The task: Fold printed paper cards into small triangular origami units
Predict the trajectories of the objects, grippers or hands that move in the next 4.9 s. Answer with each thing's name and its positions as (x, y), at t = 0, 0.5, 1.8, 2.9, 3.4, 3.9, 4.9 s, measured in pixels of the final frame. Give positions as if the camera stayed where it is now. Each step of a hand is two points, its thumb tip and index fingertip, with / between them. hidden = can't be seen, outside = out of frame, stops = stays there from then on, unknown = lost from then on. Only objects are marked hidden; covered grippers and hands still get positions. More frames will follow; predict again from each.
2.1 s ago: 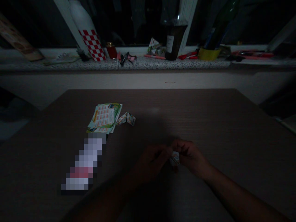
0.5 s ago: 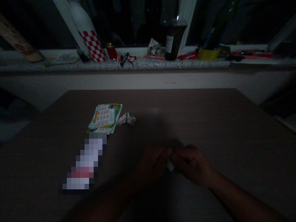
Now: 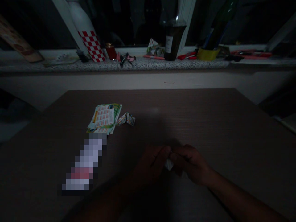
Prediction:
folded printed paper origami boat: (169, 162) (169, 156) (168, 142) (173, 146) (182, 148) (168, 148) (169, 148)
left hand: (169, 149)/(168, 167) (168, 143)/(168, 165) (164, 143)/(163, 148) (162, 149)/(162, 155) (179, 169)/(179, 172) (168, 145)/(168, 153) (168, 145)/(166, 154)
right hand: (170, 155)/(177, 171) (170, 148)/(172, 162) (172, 144)/(168, 153) (182, 134)/(179, 143) (184, 132)/(180, 138) (174, 145)/(176, 159) (171, 154)/(180, 167)

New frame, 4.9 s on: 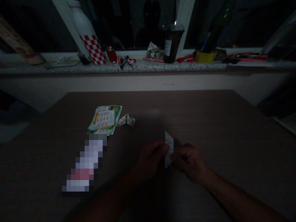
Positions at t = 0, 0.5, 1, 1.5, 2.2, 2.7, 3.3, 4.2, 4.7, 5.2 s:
folded printed paper origami boat: (169, 149) (168, 149) (166, 152) (162, 145) (160, 145) (162, 142) (162, 142) (157, 144) (137, 119) (131, 116)
left hand: (168, 146)/(166, 155) (171, 151)/(167, 157) (167, 147)/(161, 160) (164, 140)/(161, 153) (162, 140)/(159, 151) (162, 141)/(161, 153) (164, 147)/(163, 149) (159, 141)/(159, 143) (137, 124)/(139, 132) (126, 120)/(130, 122)
right hand: (170, 154)/(180, 167) (169, 156)/(182, 169) (167, 159)/(180, 172) (165, 157)/(176, 167) (162, 155)/(162, 147) (166, 153)/(161, 149) (166, 145)/(164, 147) (165, 147)/(159, 140) (142, 124)/(141, 128) unknown

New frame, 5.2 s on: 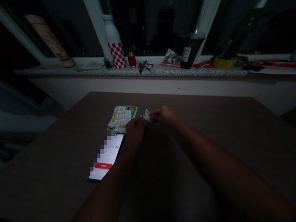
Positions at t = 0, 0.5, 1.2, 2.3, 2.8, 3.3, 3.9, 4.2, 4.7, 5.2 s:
green and white printed card: (122, 118) (122, 118) (122, 118) (122, 118) (122, 115) (122, 115) (152, 117) (178, 139) (179, 149) (180, 150)
left hand: (143, 120)/(145, 122) (144, 121)/(147, 120) (145, 122)/(147, 119) (137, 124)/(138, 124) (131, 123)/(130, 119) (130, 122)/(127, 123) (152, 120)/(151, 121) (173, 132)/(170, 129) (173, 141)/(172, 144) (173, 142)/(173, 143)

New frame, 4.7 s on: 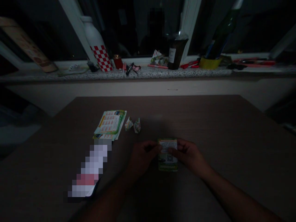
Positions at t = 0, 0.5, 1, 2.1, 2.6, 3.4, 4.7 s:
green and white printed card: (168, 154) (169, 156) (169, 156) (166, 154) (162, 153) (162, 154) (166, 141)
left hand: (162, 147)/(161, 150) (162, 147)/(162, 148) (162, 147)/(162, 148) (159, 144)/(160, 146) (155, 144)/(156, 146) (156, 144)/(155, 147) (154, 145)/(152, 135)
right hand: (168, 151)/(165, 147) (169, 150)/(165, 146) (169, 150)/(165, 145) (171, 146)/(172, 152) (173, 147)/(171, 148) (171, 162)/(167, 148) (178, 148)/(177, 147)

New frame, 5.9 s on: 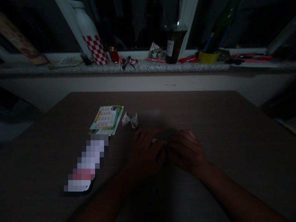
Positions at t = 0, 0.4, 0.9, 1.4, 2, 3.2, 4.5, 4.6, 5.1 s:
green and white printed card: (161, 142) (165, 142) (165, 143) (166, 145) (165, 143) (166, 146) (159, 131) (158, 134) (165, 144)
left hand: (162, 146)/(164, 146) (163, 147)/(165, 147) (159, 144)/(161, 145) (163, 149)/(164, 149) (159, 146)/(161, 145) (151, 145)/(152, 144) (166, 154)/(169, 143) (164, 152)/(166, 141) (162, 147)/(163, 148)
right hand: (168, 150)/(167, 149) (168, 152)/(166, 150) (173, 149)/(172, 147) (169, 151)/(167, 150) (178, 145)/(178, 147) (180, 148)/(181, 151) (170, 145)/(163, 139) (171, 144)/(165, 140) (169, 147)/(166, 145)

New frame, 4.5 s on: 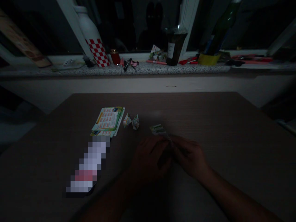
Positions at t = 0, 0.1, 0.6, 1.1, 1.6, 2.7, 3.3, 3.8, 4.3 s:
green and white printed card: (160, 133) (159, 135) (166, 146) (169, 144) (164, 146) (165, 149) (164, 157) (166, 162) (167, 153)
left hand: (168, 156)/(170, 144) (165, 153)/(167, 143) (163, 148)/(164, 150) (163, 147)/(164, 149) (161, 147)/(161, 149) (154, 142)/(155, 142) (162, 151)/(163, 152) (167, 154)/(168, 154) (162, 149)/(163, 148)
right hand: (171, 146)/(164, 141) (172, 146)/(166, 142) (170, 149)/(167, 146) (178, 143)/(179, 144) (171, 148)/(170, 147) (181, 140)/(175, 138) (174, 160)/(171, 159) (171, 159)/(173, 161) (173, 152)/(170, 147)

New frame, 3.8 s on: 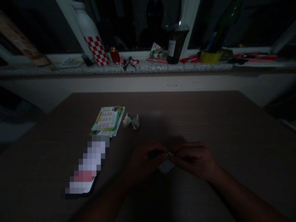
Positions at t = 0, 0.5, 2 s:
green and white printed card: (167, 163) (168, 153) (166, 152)
left hand: (167, 154)/(169, 154) (163, 150)/(164, 148) (159, 148)/(162, 148)
right hand: (172, 160)/(174, 161) (174, 153)/(171, 147) (174, 153)/(170, 148)

